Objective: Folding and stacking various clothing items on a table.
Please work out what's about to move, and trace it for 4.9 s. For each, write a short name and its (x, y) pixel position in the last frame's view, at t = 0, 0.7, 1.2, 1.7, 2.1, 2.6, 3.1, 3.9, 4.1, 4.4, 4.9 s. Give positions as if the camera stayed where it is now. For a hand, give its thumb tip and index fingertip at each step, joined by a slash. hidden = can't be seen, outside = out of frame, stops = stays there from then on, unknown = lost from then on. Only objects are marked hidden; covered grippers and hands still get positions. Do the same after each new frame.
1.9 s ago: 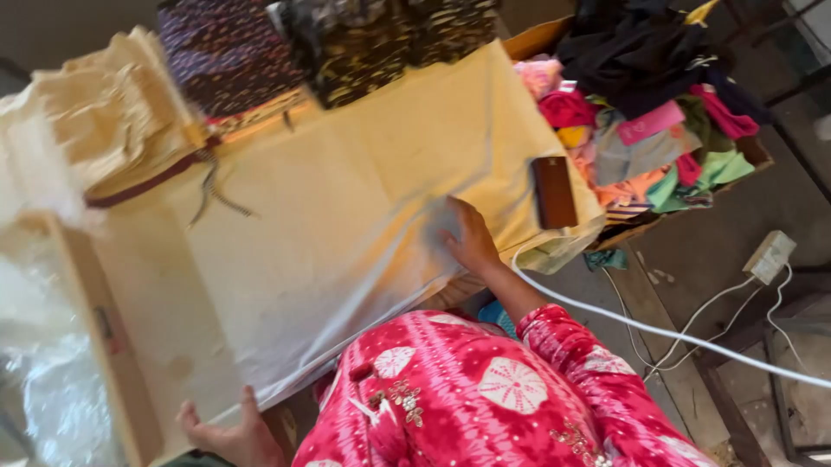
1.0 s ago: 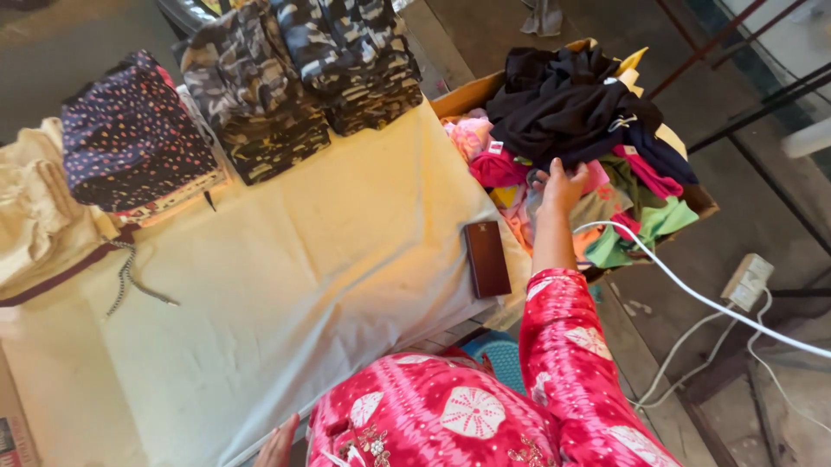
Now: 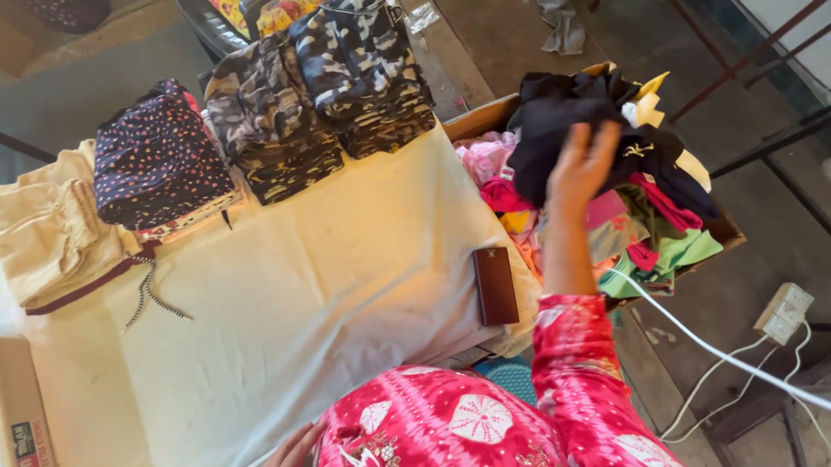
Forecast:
black long-sleeved shirt: (561, 140) (388, 290) (392, 289) (402, 281) (385, 298) (310, 351) (283, 350) (271, 311) (264, 282) (345, 255) (392, 292)
left hand: outside/(319, 442) outside/(315, 450) outside/(328, 447) outside/(306, 447) (237, 431)/(240, 412) (220, 453)/(184, 454) (311, 403)/(281, 378) (150, 344)/(145, 342) (100, 272)/(89, 270) (112, 235)/(98, 235) outside
right hand: (579, 125)/(599, 110) (417, 284)/(410, 263) (394, 251)/(396, 243) (360, 320)/(349, 301) (327, 424)/(288, 398) (385, 367)/(372, 340) (348, 307)/(348, 301) (391, 180)/(392, 178) (455, 171)/(454, 165) (623, 219)/(603, 198) (493, 77)/(506, 82)

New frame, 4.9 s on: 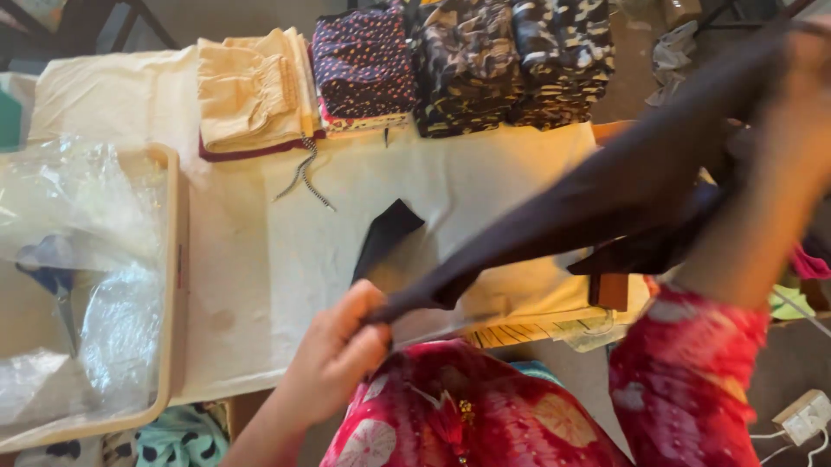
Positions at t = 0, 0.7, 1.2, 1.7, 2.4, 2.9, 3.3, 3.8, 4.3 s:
black long-sleeved shirt: (597, 201) (415, 229) (410, 238) (411, 277) (402, 279) (399, 276) (414, 292) (416, 270) (423, 94)
left hand: (375, 327)/(381, 319) (327, 309)/(287, 301) (301, 350)/(316, 319) (337, 283)/(307, 254) (283, 244)/(285, 253) (276, 225)/(278, 235) (316, 316)/(304, 319) (292, 221)/(288, 215) (195, 84)/(191, 80)
right hand: (737, 56)/(742, 67) (502, 253)/(522, 249) (494, 268)/(499, 257) (496, 263)/(510, 258) (503, 253)/(517, 238) (503, 259)/(501, 239) (506, 281)/(508, 270) (534, 225)/(528, 215) (603, 103)/(610, 101)

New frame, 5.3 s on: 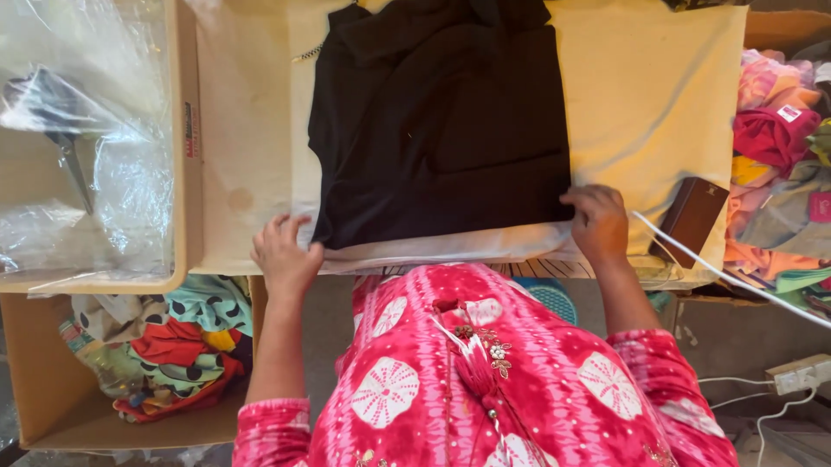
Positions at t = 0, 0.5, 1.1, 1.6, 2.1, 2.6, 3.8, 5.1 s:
left hand: (315, 243)/(309, 223) (352, 151)/(341, 141) (370, 208)/(349, 174) (389, 220)/(386, 207) (426, 217)/(429, 192) (436, 212)/(436, 185) (380, 195)/(385, 197) (321, 219)/(330, 207)
right hand: (582, 206)/(565, 197) (548, 160)/(549, 151) (534, 180)/(545, 151) (516, 19)/(521, 31) (501, 5)/outside (683, 130)/(637, 114) (718, 133)/(714, 120) (687, 130)/(702, 123)

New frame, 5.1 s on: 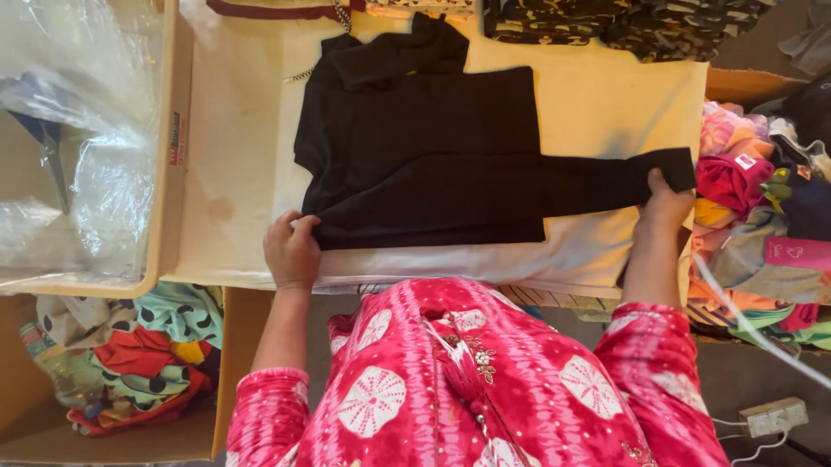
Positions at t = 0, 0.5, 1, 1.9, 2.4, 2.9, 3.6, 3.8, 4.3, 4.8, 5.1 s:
black long-sleeved shirt: (426, 156) (422, 150) (423, 164) (420, 165) (415, 145) (419, 153) (421, 152) (429, 161) (407, 173) (414, 181) (416, 181)
left hand: (306, 232)/(315, 220) (294, 230)/(293, 220) (287, 199)/(282, 185) (343, 82)/(314, 55) (366, 93)/(360, 89) (420, 206)/(417, 168) (341, 88)/(313, 51) (344, 85)/(319, 62) (308, 169)/(302, 158) (301, 208)/(302, 189) (371, 165)/(365, 161)
right hand: (651, 169)/(664, 164) (449, 215)/(460, 181) (516, 162)/(537, 137) (525, 112)/(541, 106) (491, 214)/(501, 200) (555, 239)/(558, 216) (528, 97)/(526, 77) (518, 93)/(524, 59) (543, 180)/(536, 170) (542, 207)/(524, 197) (536, 189)/(519, 180)

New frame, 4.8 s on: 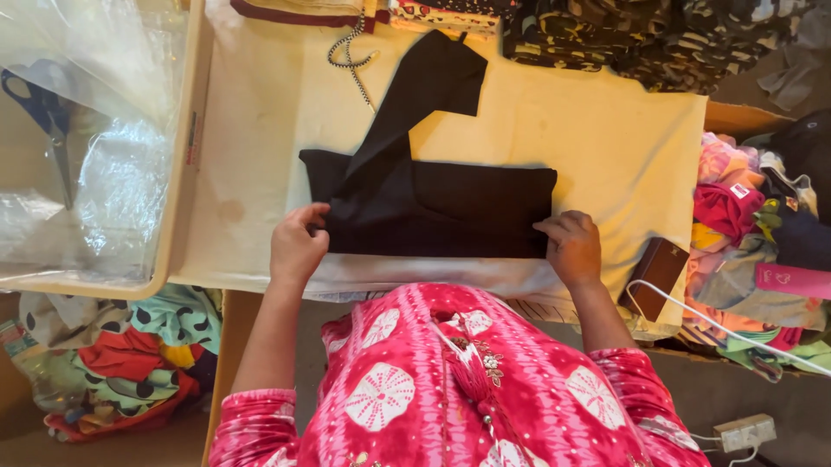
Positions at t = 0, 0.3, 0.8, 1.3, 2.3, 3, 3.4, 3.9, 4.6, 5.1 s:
left hand: (319, 226)/(321, 207) (393, 188)/(387, 183) (417, 193)/(413, 179) (413, 212)/(412, 207) (422, 230)/(417, 223) (459, 245)/(449, 227) (414, 184)/(417, 183) (424, 212)/(407, 180) (467, 250)/(461, 203) (476, 241)/(469, 216)
right hand: (555, 233)/(539, 223) (552, 217)/(536, 207) (480, 116)/(505, 104) (581, 51)/(596, 36) (743, 192)/(755, 173) (655, 171)/(670, 145) (534, 175)/(528, 155) (532, 201)/(561, 196) (520, 207)/(549, 175) (521, 215)/(540, 207)

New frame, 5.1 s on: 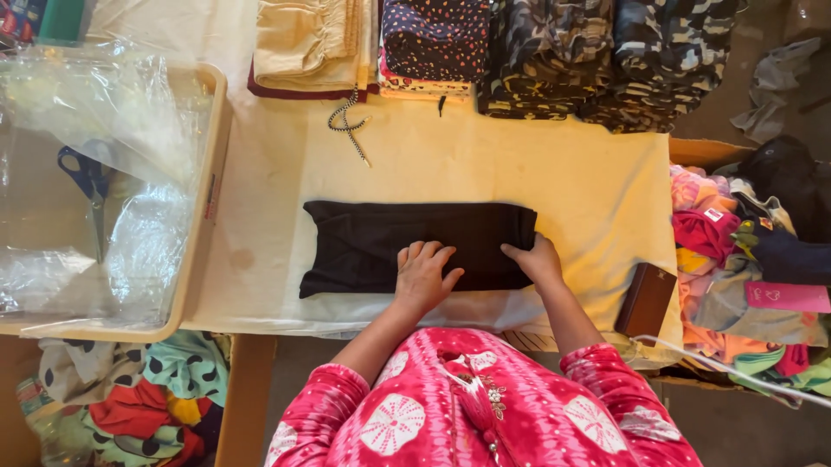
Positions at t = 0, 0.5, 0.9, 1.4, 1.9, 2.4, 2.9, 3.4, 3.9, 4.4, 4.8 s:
black long-sleeved shirt: (418, 246) (438, 237) (469, 231) (431, 235) (425, 236) (426, 236) (428, 233) (456, 253) (453, 247) (454, 251) (450, 259)
left hand: (460, 271)/(452, 248) (456, 272)/(452, 254) (426, 245)/(428, 237) (388, 224)/(397, 221) (392, 245)/(372, 219) (412, 261)/(393, 223) (429, 259)/(434, 218) (431, 231)/(429, 229) (422, 259)/(409, 233) (419, 275)/(419, 239) (472, 331)/(487, 309)
right hand: (505, 247)/(523, 240) (541, 226)/(532, 213) (554, 223)/(558, 194) (454, 249)/(456, 222) (450, 250)/(455, 216) (463, 248)/(471, 242) (483, 228)/(466, 230) (503, 232)/(474, 233) (482, 247)/(471, 243) (497, 253)/(504, 246) (507, 228)/(507, 204)

